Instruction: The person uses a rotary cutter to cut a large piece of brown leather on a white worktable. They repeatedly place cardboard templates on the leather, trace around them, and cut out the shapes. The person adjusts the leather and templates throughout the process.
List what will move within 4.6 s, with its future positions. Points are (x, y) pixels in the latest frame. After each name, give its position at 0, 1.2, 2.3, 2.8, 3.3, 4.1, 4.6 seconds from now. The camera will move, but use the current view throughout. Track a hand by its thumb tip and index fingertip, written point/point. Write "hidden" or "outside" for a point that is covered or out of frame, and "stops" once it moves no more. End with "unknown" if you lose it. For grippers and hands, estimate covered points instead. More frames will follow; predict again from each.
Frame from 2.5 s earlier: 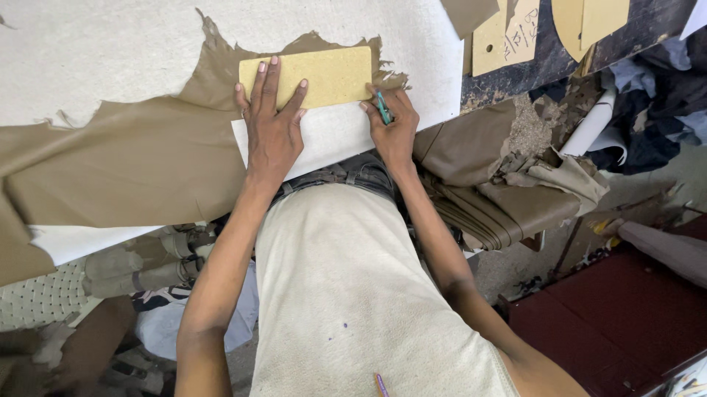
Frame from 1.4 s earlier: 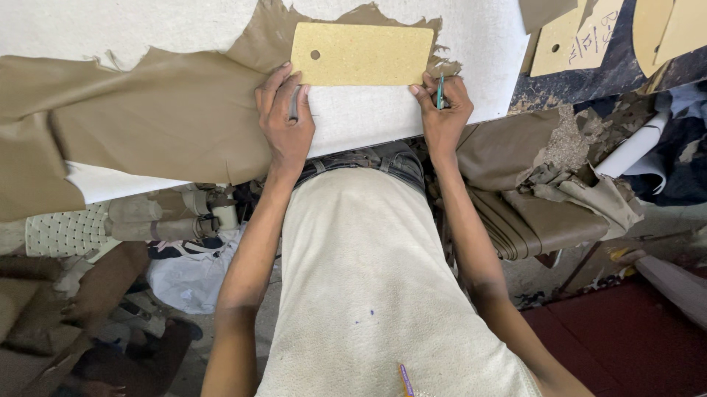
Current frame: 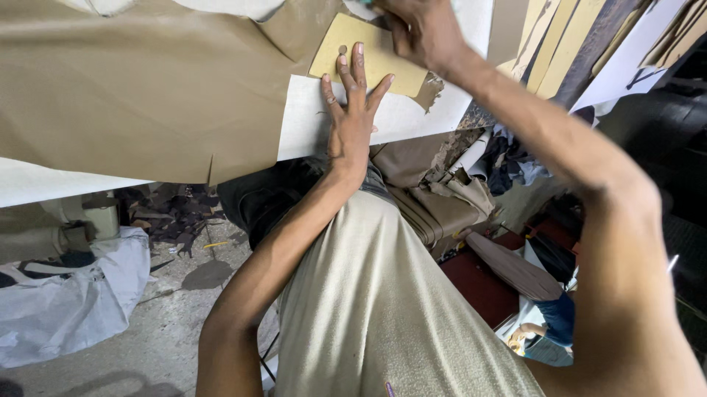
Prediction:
teal cutter: (370, 3) (416, 66) (364, 116) (355, 115) (373, 88) (399, 49) (416, 95)
short wide cardboard template: (370, 57) (350, 57) hidden hidden (359, 78) (343, 118) (381, 149)
short brown leather panel: hidden hidden hidden hidden hidden (339, 52) (365, 106)
left hand: (373, 128)/(394, 72) (367, 85)/(406, 56) unknown
right hand: (396, 14)/(378, 6) (415, 72)/(420, 58) (318, 96)/(304, 74) (308, 98)/(296, 85) unknown

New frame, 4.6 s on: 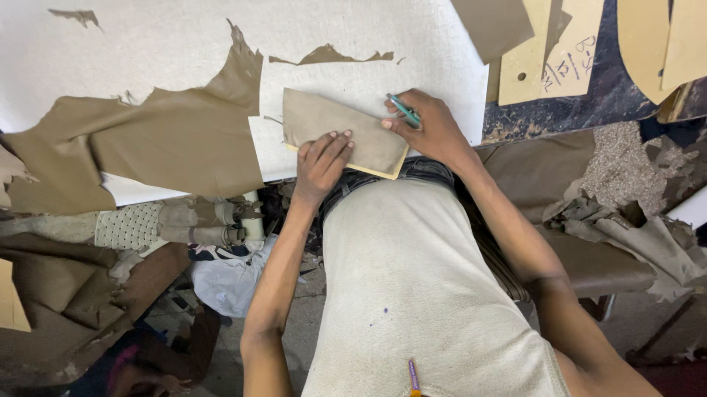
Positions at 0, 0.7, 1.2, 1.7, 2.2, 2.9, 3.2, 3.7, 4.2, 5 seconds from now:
teal cutter: (404, 110) (392, 56) (383, 15) (298, 48) (319, 54) outside outside (441, 73) (427, 71) (411, 82)
large brown leather hide: (155, 138) (155, 138) (155, 138) (167, 134) (176, 122) (218, 112) (178, 92) (206, 93) (196, 87) (229, 100)
jagged brown leather scrap: (327, 55) (345, 60) hidden hidden hidden hidden hidden hidden hidden hidden
left hand: (349, 149)/(349, 143) (320, 77)/(318, 73) (411, 159)/(412, 157) (118, 188)/(105, 180) (20, 150)/(15, 156) (83, 140)/(78, 140) (51, 78)/(31, 52) (122, 68)/(123, 62) (148, 182)/(139, 185) (175, 123)/(139, 96)

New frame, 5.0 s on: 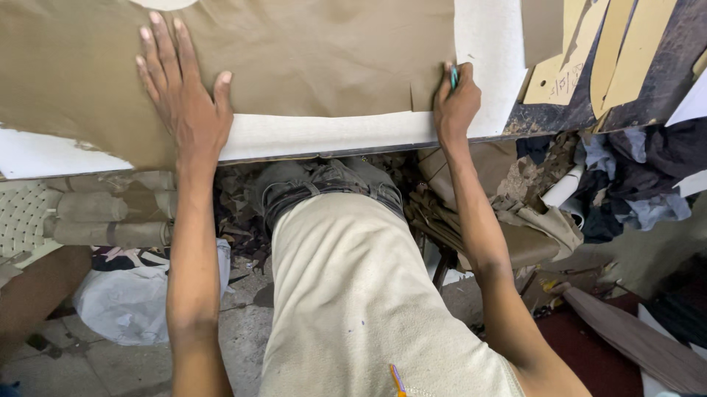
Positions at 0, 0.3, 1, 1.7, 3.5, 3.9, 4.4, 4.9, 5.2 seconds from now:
teal cutter: (453, 77) (448, 83) (473, 121) (468, 109) (618, 127) (473, 141) (455, 134) stops
large brown leather hide: (265, 61) (281, 75) (300, 90) (266, 56) stops
long tapered cardboard template: (641, 50) (641, 50) (641, 50) hidden hidden (548, 78) (372, 114) (296, 78) (299, 74)
left hand: (219, 72)/(174, 28) (187, 57)/(146, 19) (460, 99)/(459, 58) (137, 65)/(96, 15) (199, 116)/(181, 87) (419, 151)/(419, 106) (279, 143)/(272, 123) (179, 91)/(161, 71) (190, 118)/(180, 95)
right hand: (450, 68)/(453, 84) (449, 75)/(453, 87) (464, 104)/(463, 105) (468, 95)/(461, 105) (636, 104)/(635, 92) (466, 130)/(472, 117) (472, 102)/(461, 98) (452, 96)/(452, 108) (443, 99)/(447, 105)

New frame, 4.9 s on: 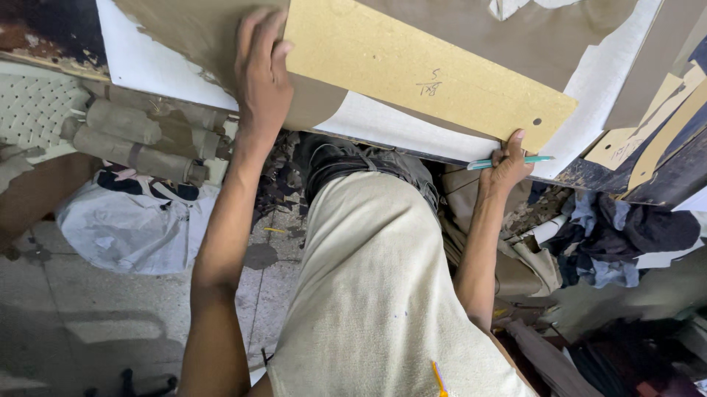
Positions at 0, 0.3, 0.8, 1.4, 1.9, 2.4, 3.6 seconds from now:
teal cutter: (510, 162) (509, 165) (531, 163) (522, 150) (505, 155) (501, 152) (508, 161)
long tapered cardboard template: (420, 75) (429, 73) (433, 78) (459, 91) (453, 90) (415, 80) (436, 88)
left hand: (289, 45)/(285, 20) (286, 75)/(288, 49) (290, 73)/(287, 49) (477, 142)/(495, 112) (466, 133)/(495, 108) (239, 68)/(219, 36) (250, 68)/(249, 45)
right hand: (522, 130)/(517, 141) (516, 131)/(515, 138) (516, 149)/(521, 153) (503, 140)/(514, 144) (494, 149)/(513, 133) (482, 141)/(505, 125) (489, 144)/(506, 135)

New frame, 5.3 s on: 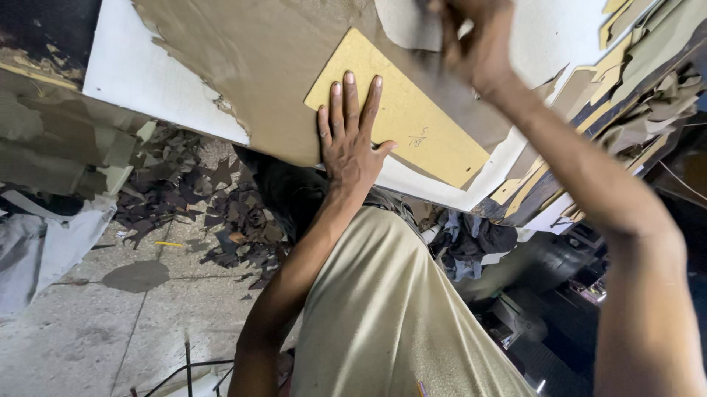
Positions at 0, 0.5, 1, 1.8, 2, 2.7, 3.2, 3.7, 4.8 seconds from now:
teal cutter: hidden (357, 45) (473, 164) (430, 196) (420, 196) (412, 185) hidden hidden (439, 184)
long tapered cardboard template: (398, 116) (423, 124) (387, 122) (410, 140) (410, 136) (387, 111) (410, 133) (406, 132) (390, 122)
left hand: (396, 146)/(375, 80) (384, 142)/(350, 81) (355, 143)/(319, 66) (417, 176)/(446, 155) (421, 173)/(450, 151) (323, 76)/(311, 33) (346, 72)/(341, 54) (332, 68)/(324, 49) (239, 21)/(219, 28)
right hand: (432, 21)/(428, 6) (367, 75)/(366, 34) (475, 174)/(476, 162) (428, 201)/(435, 191) (419, 204)/(419, 196) (414, 189)/(414, 181) (305, 120)/(292, 84) (321, 148)/(325, 123) (428, 173)/(439, 170)

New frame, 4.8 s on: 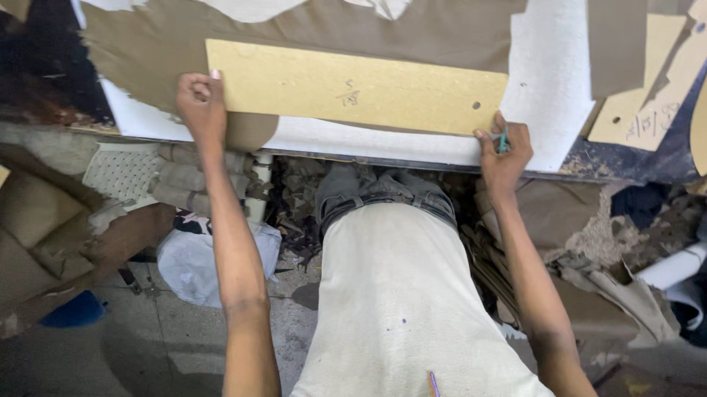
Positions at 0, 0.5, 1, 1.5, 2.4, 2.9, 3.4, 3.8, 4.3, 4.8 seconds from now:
teal cutter: (503, 141) (528, 130) (543, 120) (541, 124) (503, 101) outside outside (603, 162) (613, 155) (504, 107)
long tapered cardboard template: (353, 88) (30, 107) hidden hidden outside hidden hidden hidden hidden hidden
long brown leather panel: hidden (408, 76) (422, 83) (409, 93) (433, 67) (535, 27) (617, 33) stops
short narrow cardboard template: (630, 105) (630, 105) (630, 105) (630, 105) (630, 105) (630, 105) (630, 105) (630, 105) (639, 93) (439, 62)
left hand: (217, 71)/(212, 82) (6, 187)/outside (69, 145)/(69, 143) (267, 111)/(269, 105) (269, 104)/(272, 101) (370, 133)/(375, 126) (365, 134)/(364, 122) (475, 103)/(474, 52) (324, 62)/(322, 28) (305, 64)/(306, 31)
right hand: (478, 132)/(493, 122) (506, 126)/(517, 112) (514, 108)/(539, 112) (520, 113)/(525, 128) (481, 91)/(488, 99) outside outside (569, 147)/(603, 148) (593, 138)/(606, 151) (494, 92)/(498, 88)

